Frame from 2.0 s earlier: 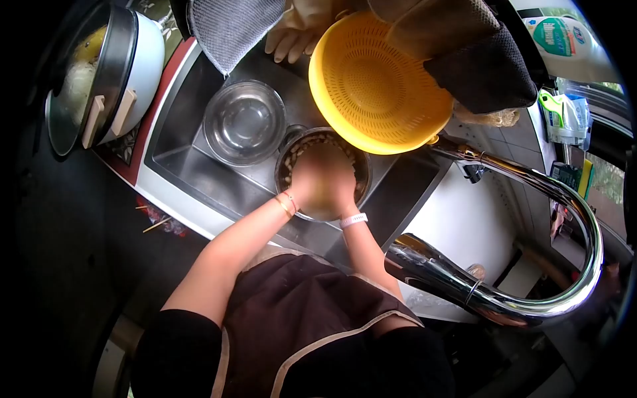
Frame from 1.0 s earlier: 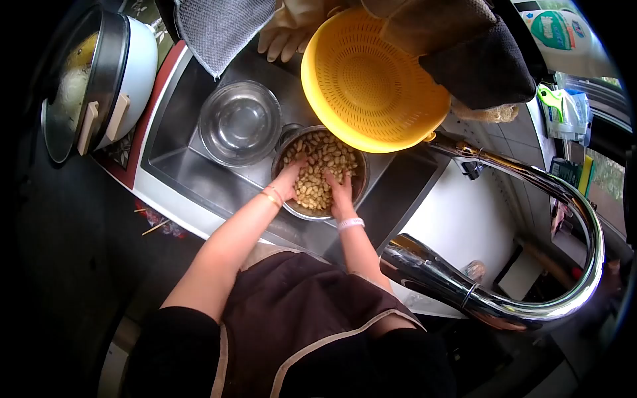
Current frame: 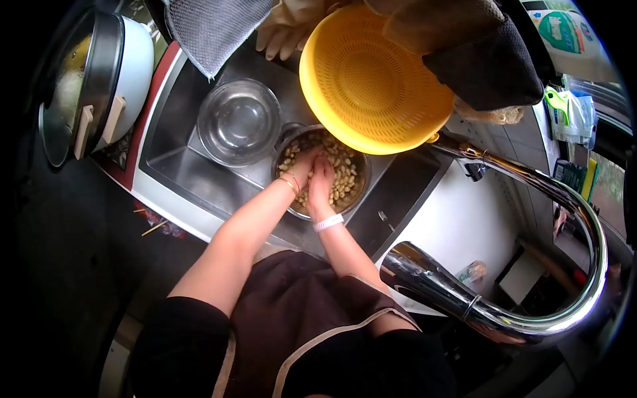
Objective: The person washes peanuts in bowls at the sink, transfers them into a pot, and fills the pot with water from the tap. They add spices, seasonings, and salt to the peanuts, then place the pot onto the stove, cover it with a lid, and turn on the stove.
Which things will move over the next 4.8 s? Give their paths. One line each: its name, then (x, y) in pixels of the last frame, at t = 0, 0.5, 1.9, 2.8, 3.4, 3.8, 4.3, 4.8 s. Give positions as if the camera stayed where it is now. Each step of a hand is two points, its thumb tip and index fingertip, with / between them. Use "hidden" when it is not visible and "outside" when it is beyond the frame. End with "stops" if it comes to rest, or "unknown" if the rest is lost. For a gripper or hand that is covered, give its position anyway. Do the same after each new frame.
peanuts in shells: (320, 170) (319, 169) (321, 173) (318, 167) (322, 171) (316, 185) (321, 170) (310, 180)
left hand: (319, 147)/(327, 151) (322, 151)/(331, 155) (324, 135)/(325, 139) (326, 173)/(329, 178) (238, 115)/(239, 96) (320, 163)/(319, 151) (325, 159)/(327, 159) (306, 159)/(309, 166)
right hand: (326, 155)/(320, 153) (334, 158)/(322, 156) (351, 148)/(348, 145) (333, 177)/(330, 174) (270, 131)/(273, 126) (325, 169)/(338, 161) (333, 160)/(332, 159) (314, 163)/(317, 160)

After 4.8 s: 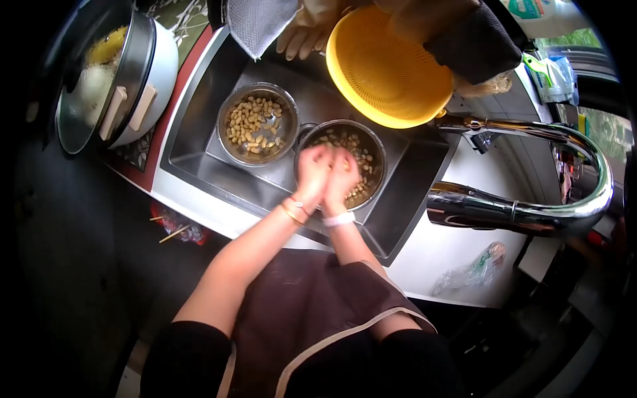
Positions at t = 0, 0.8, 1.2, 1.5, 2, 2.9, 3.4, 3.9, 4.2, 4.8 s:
peanuts in shells: (335, 165) (338, 177) (329, 184) (257, 124) stops
left hand: (330, 148)/(332, 154) (339, 149)/(340, 143) (335, 157)/(336, 167) (339, 153)/(344, 156) (322, 152)/(328, 149) (340, 152)/(339, 148) (336, 161)/(337, 167) (353, 155)/(361, 156) (327, 146)/(334, 149) (328, 141)/(334, 135)
right hand: (336, 151)/(338, 150) (341, 157)/(346, 147) (341, 162)/(333, 165) (344, 152)/(340, 158) (328, 150)/(329, 152) (346, 149)/(344, 119) (340, 165)/(337, 168) (358, 156)/(353, 152) (331, 149)/(328, 143) (335, 141)/(337, 134)

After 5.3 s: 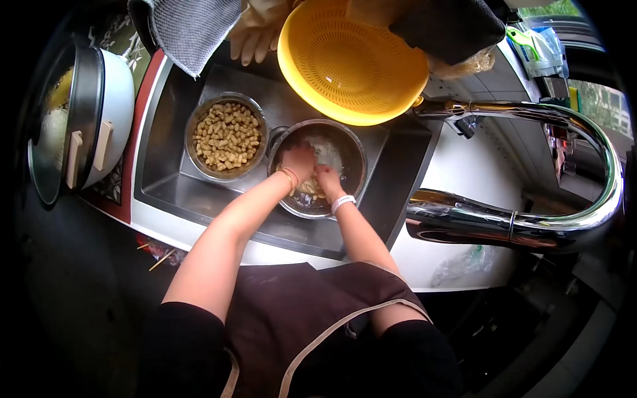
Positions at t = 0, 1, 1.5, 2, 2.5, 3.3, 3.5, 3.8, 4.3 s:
left hand: (312, 159)/(309, 153) (290, 153)/(296, 156) (251, 134)/(246, 123) (255, 176)/(256, 170) (220, 180)/(216, 170) (228, 193)/(230, 191) (243, 202)/(248, 198) (276, 214)/(274, 205) (281, 223)/(289, 210)
right hand: (314, 165)/(311, 169) (286, 152)/(279, 146) (296, 138)/(296, 138) (304, 197)/(303, 197) (295, 142)/(292, 142) (231, 145)/(239, 133) (281, 162)/(284, 154) (352, 192)/(339, 190) (356, 224)/(352, 216)

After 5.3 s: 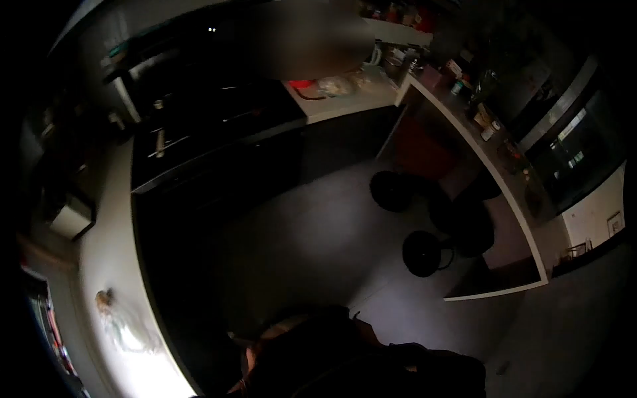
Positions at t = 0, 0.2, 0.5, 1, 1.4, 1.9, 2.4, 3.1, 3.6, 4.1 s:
black two-handled pot: hidden hidden hidden hidden hidden hidden hidden (383, 128) (359, 257) (241, 374)
glass pot lid with black knob: hidden hidden hidden hidden hidden hidden hidden (381, 127) (366, 260) (239, 385)
dark gray cabinet door: (330, 145) (330, 145) (330, 145) (328, 142) (335, 170) (321, 198) (320, 197) (338, 165) hidden hidden
left hand: (266, 339)/(268, 338) (288, 289)/(288, 293) (322, 167)/(323, 175) (354, 110)/(354, 109) (356, 139)/(357, 146) (337, 160)/(339, 170) (337, 161)/(339, 170) (371, 171)/(364, 172) (340, 305)/(335, 301) outside
right hand: (342, 329)/(343, 324) (355, 294)/(354, 293) (395, 222)/(388, 222) (398, 125)/(395, 130) (361, 138)/(359, 143) (339, 135)/(339, 141) (342, 138)/(342, 146) (403, 124)/(398, 134) (364, 233)/(371, 228) (209, 379)/(207, 361)

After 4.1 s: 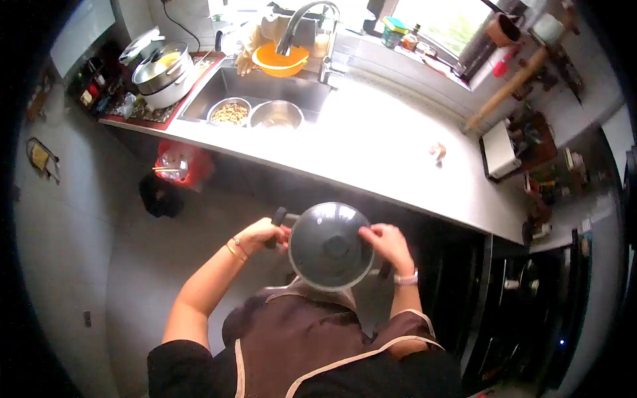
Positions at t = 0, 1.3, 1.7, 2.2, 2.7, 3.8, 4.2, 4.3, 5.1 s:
shallow stainless steel bowl: (230, 112) (230, 129) (221, 106) (283, 106) (347, 97) (297, 94) (195, 116) (193, 120) (200, 115)
black two-handled pot: (331, 248) (340, 138) stops
glass pot lid with black knob: (331, 245) (407, 126) (405, 176) (408, 172) stops
peanuts in shells: (230, 114) (230, 126) (222, 106) (283, 109) (342, 109) (338, 147) stops
left hand: (283, 241)/(291, 236) (213, 130)/(212, 131) (201, 107)/(202, 108) (256, 92)/(260, 95) (317, 85)/(329, 70) (267, 85)/(269, 86) (183, 135)/(183, 136) (181, 140)/(181, 140) (297, 102)/(303, 97)
right hand: (362, 229)/(370, 236) (405, 110)/(421, 109) (410, 163)/(422, 165) (413, 153)/(426, 153) (387, 98)/(383, 96) (381, 125)/(387, 120) (345, 87)/(348, 86) (331, 69)/(332, 69) (347, 124)/(348, 122)

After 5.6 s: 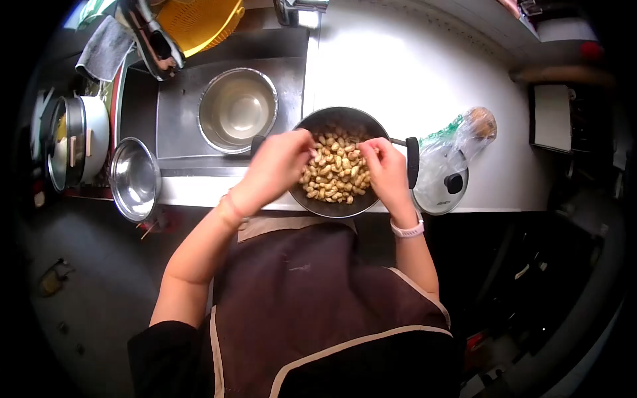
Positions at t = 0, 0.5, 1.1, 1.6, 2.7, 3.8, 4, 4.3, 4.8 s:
left hand: (306, 155)/(307, 147) (313, 164)/(323, 158) (319, 159)/(328, 156) (321, 174)/(327, 172) (318, 161)/(326, 154) (295, 172)/(317, 184) (284, 165)/(317, 178) (288, 162)/(326, 165) (152, 232)/(157, 236)
right hand: (362, 146)/(363, 148) (360, 156)/(357, 146) (346, 179)/(344, 170) (326, 202)/(328, 192) (355, 135)/(356, 138) (291, 209)/(282, 198) (306, 189)/(300, 184) (333, 184)/(328, 178) (399, 188)/(404, 181)

